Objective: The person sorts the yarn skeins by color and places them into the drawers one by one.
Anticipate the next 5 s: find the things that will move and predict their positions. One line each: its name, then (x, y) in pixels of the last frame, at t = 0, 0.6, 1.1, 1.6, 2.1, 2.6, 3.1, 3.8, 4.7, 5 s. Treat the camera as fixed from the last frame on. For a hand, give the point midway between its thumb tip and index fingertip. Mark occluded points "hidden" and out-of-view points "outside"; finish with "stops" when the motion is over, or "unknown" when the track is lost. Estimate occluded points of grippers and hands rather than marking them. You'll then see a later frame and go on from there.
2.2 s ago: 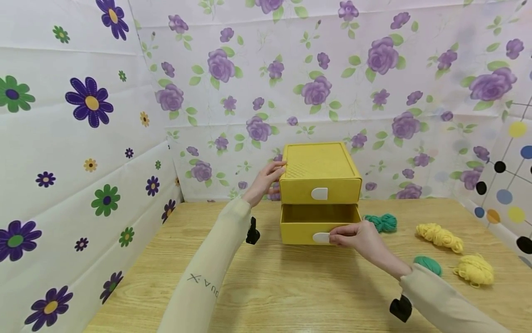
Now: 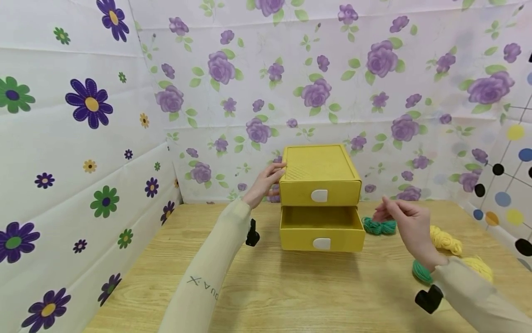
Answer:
twisted green yarn skein: (380, 226) (380, 226) (380, 226) (380, 226) (380, 226) (380, 226) (379, 225) (379, 225) (382, 215) (383, 212)
right hand: (375, 205) (376, 203) (376, 208) (373, 211) (374, 214) (376, 217) (378, 221) (381, 222) (382, 213) (384, 210)

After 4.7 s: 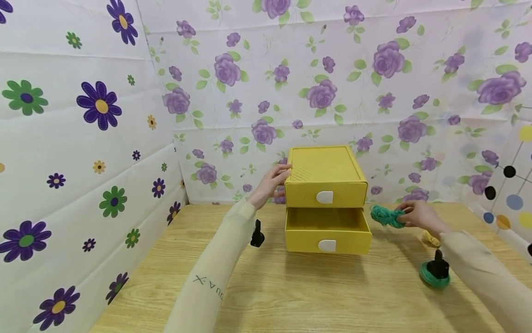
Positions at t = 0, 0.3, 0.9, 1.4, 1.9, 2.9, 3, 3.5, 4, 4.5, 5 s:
twisted green yarn skein: (388, 217) (390, 214) (394, 216) (393, 216) (383, 213) (324, 209) (319, 210) (314, 212) (325, 227) stops
right hand: (389, 215) (391, 212) (396, 214) (396, 212) (386, 209) (330, 206) (325, 206) (319, 208) (319, 207) (334, 204) (367, 201)

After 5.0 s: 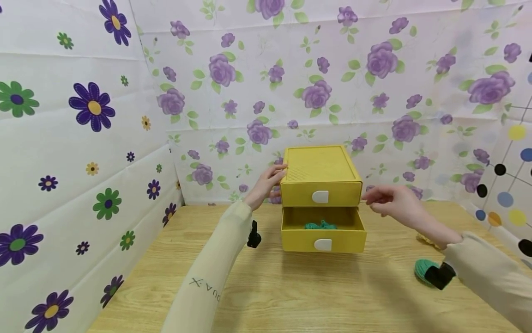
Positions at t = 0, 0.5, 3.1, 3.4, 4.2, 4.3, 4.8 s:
green yarn ball: (426, 272) (426, 272) hidden hidden (393, 228) (390, 222) (374, 210)
right hand: (362, 200) (390, 211) unknown

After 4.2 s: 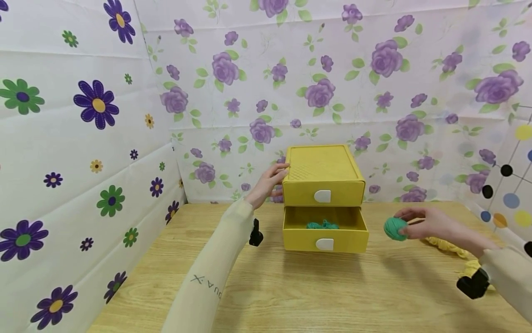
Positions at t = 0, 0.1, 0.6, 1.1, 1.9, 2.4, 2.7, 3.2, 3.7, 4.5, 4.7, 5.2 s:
green yarn ball: (396, 228) (393, 223) (377, 210) (360, 209) (343, 223) stops
right hand: (391, 221) (389, 216) (373, 204) (356, 203) (352, 206) (349, 207) (343, 214) (335, 229) (331, 238) (327, 239) (326, 237) (326, 229)

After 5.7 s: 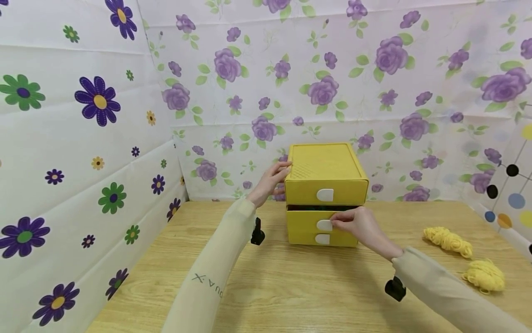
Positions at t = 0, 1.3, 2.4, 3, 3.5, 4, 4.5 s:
yellow bottom drawer with white handle: (322, 240) (322, 240) (322, 240) (322, 235) (322, 239) (323, 246) (324, 250)
right hand: (326, 221) (327, 220) (326, 233) (325, 236) (326, 241) (326, 250) (327, 256)

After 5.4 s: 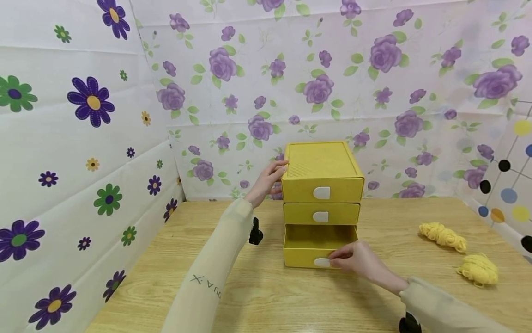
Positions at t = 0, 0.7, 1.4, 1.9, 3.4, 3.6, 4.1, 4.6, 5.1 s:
right hand: (325, 258) (342, 247) (377, 226) (401, 218) (433, 223) (432, 225) (431, 229) unknown

